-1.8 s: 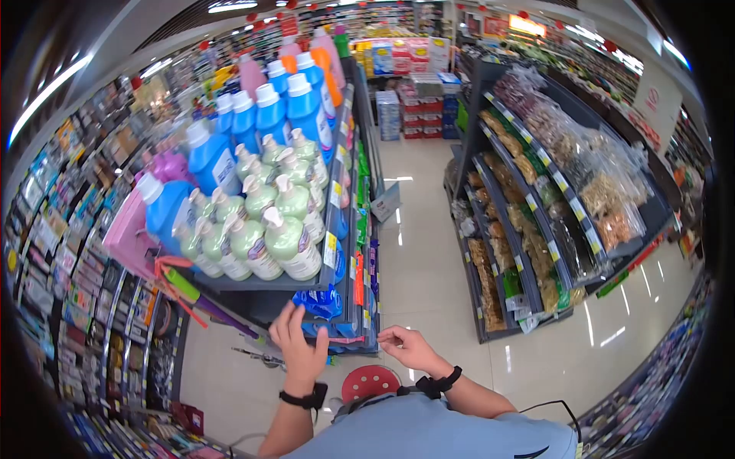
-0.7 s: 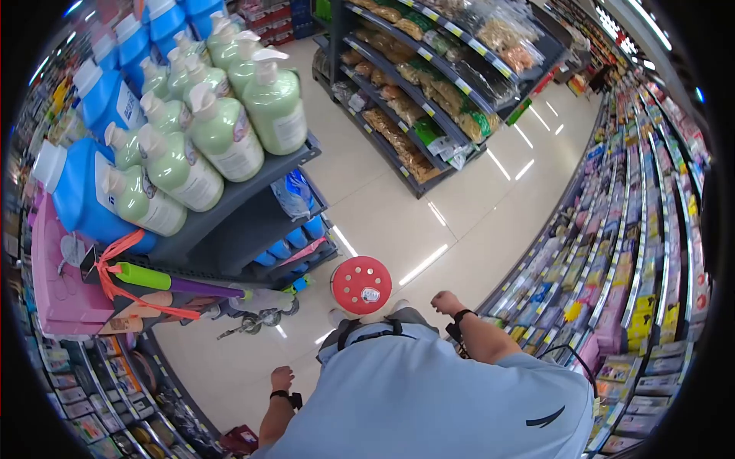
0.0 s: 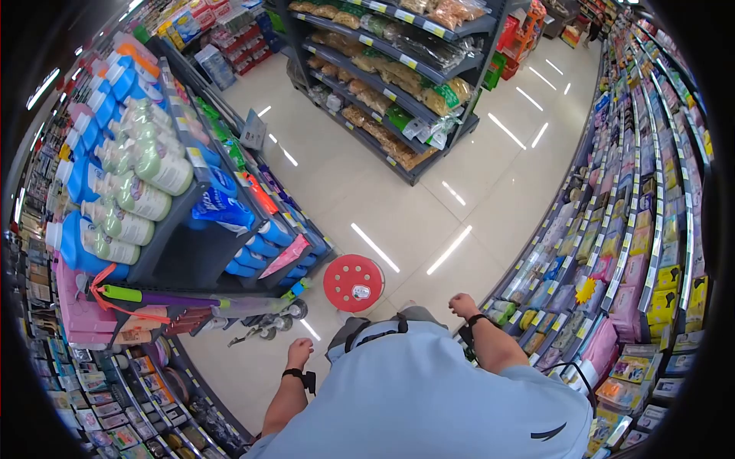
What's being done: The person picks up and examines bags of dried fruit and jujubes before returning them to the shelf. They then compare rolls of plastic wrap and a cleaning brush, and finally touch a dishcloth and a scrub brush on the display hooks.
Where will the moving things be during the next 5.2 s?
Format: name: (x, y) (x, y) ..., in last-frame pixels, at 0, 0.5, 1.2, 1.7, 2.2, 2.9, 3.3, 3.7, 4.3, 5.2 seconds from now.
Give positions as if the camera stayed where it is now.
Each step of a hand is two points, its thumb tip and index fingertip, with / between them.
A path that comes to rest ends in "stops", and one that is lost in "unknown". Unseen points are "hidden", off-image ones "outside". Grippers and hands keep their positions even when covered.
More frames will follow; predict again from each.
left hand: (308, 341)/(310, 340) (339, 330)/(339, 330) (331, 319)/(332, 321) (293, 279)/(294, 282) (366, 273)/(364, 276) (386, 258)/(385, 263) (389, 222)/(386, 225) (373, 258)/(373, 263) (321, 284)/(323, 286) (315, 275)/(317, 277)
right hand: (451, 303)/(449, 305) (472, 296)/(470, 298) (472, 289)/(471, 290) (455, 255)/(454, 256) (480, 206)/(479, 209) (492, 181)/(490, 182) (499, 182)/(498, 185) (481, 183)/(481, 185) (439, 199)/(440, 201) (438, 210)/(440, 212)

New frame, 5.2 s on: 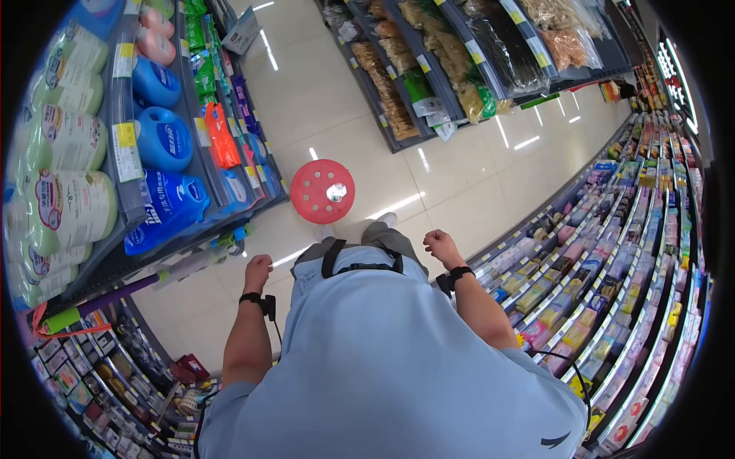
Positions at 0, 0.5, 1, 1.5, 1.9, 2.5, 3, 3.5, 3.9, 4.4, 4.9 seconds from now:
left hand: (268, 258)/(269, 258) (274, 259)/(274, 258) (301, 253)/(302, 253) (363, 230)/(361, 232) (401, 210)/(398, 211) (388, 184)/(381, 186) (481, 0)/outside outside outside unknown
right hand: (425, 239)/(426, 239) (430, 243)/(429, 243) (450, 236)/(450, 237) (489, 236)/(487, 236) (499, 249)/(497, 248) (498, 222)/(496, 221) (494, 145)/(491, 146) (489, 167)/(485, 169) (496, 148)/(491, 148) (493, 155)/(489, 156) (500, 135)/(498, 135)

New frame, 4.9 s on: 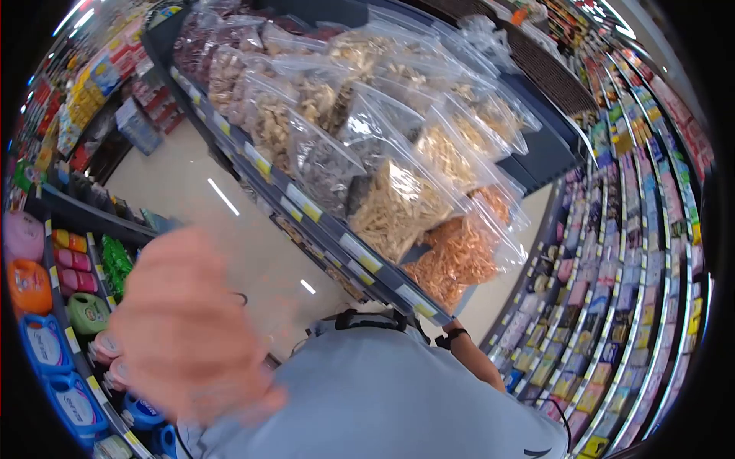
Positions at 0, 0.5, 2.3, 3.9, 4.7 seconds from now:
left hand: (279, 373)/(265, 378) outside unknown

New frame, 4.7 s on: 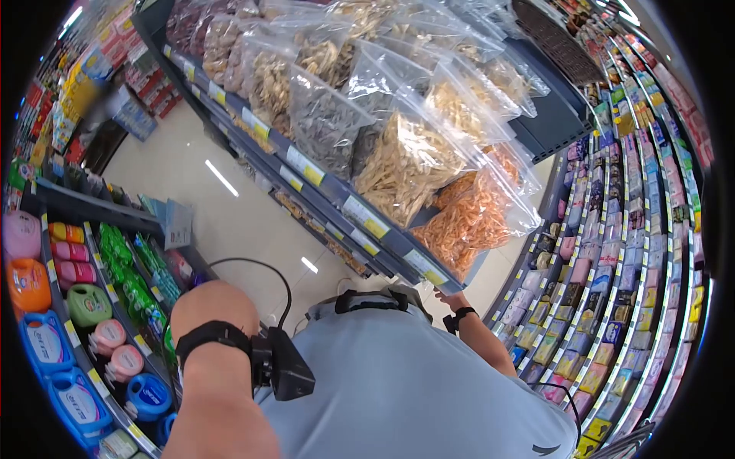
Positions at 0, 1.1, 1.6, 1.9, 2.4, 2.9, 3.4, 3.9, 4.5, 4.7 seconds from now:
right hand: (437, 285)/(435, 280) (434, 291)/(434, 289) (434, 293)/(433, 292) (439, 298)/(438, 297) (455, 301)/(452, 300) (455, 336)/(456, 337) (379, 301)/(387, 306) (237, 235)/(247, 233) (181, 147)/(194, 145) (190, 113)/(200, 113)

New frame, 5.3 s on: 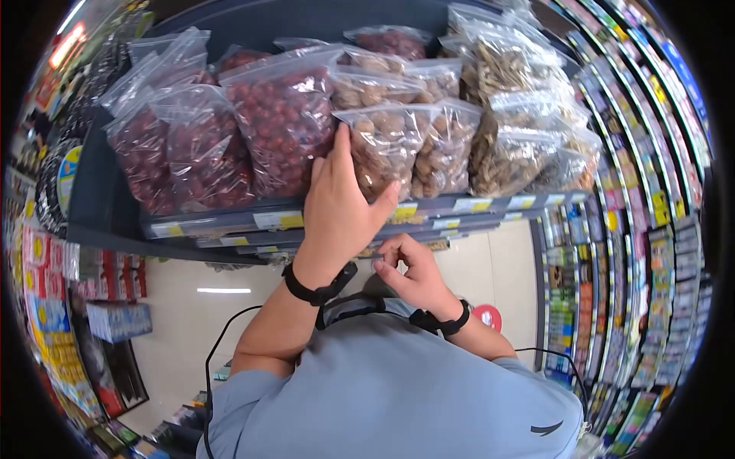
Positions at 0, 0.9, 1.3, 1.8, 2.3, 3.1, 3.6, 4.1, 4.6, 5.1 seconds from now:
clear zip bag of round tan dried fruit: (385, 149) (411, 161) (401, 198) (406, 232) (462, 234) (453, 247) (453, 250) (424, 240) (370, 175) (379, 148)
left hand: (392, 189)/(348, 130) (428, 198)/(391, 125) (427, 213)/(397, 173) (406, 238)/(403, 219) (465, 277)/(452, 238) (491, 296)/(455, 235) (485, 288)/(454, 233) (483, 274)/(434, 230) (440, 202)/(390, 149) (398, 118)/(358, 81)
right hand: (379, 264)/(384, 253) (416, 264)/(420, 259) (467, 259)/(474, 207) (458, 258)/(438, 218) (508, 244)/(458, 199) (494, 256)/(459, 207) (492, 271)/(462, 204) (480, 268)/(464, 203) (498, 287)/(480, 229) (502, 274)/(487, 237)

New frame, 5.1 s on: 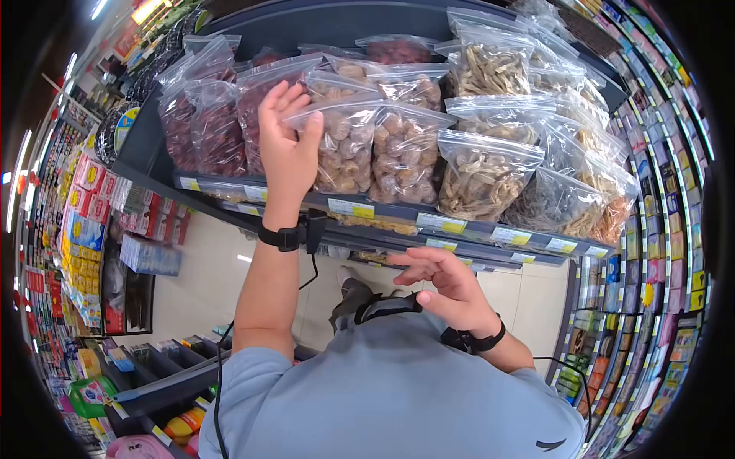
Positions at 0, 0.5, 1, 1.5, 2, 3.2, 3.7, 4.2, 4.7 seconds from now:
clear zip bag of red jujubes: (216, 130) (216, 130) (216, 130) (220, 124) (231, 125) (199, 140) (204, 183) (205, 181) (209, 157)
left hand: (324, 116)/(295, 85) (346, 143)/(334, 118) (360, 172)/(359, 126) (232, 152)/(191, 134) (208, 155)/(189, 132) (176, 180)/(153, 158) (150, 225)/(137, 197) (147, 229)/(137, 193) (172, 225)/(150, 208)
right hand: (418, 298)/(410, 252) (418, 290)/(409, 269) (407, 285)/(399, 268) (358, 262)/(354, 246) (244, 231)/(242, 219) (201, 212)/(206, 189) (198, 239)/(205, 194) (201, 216)/(222, 192) (186, 193)/(208, 175)

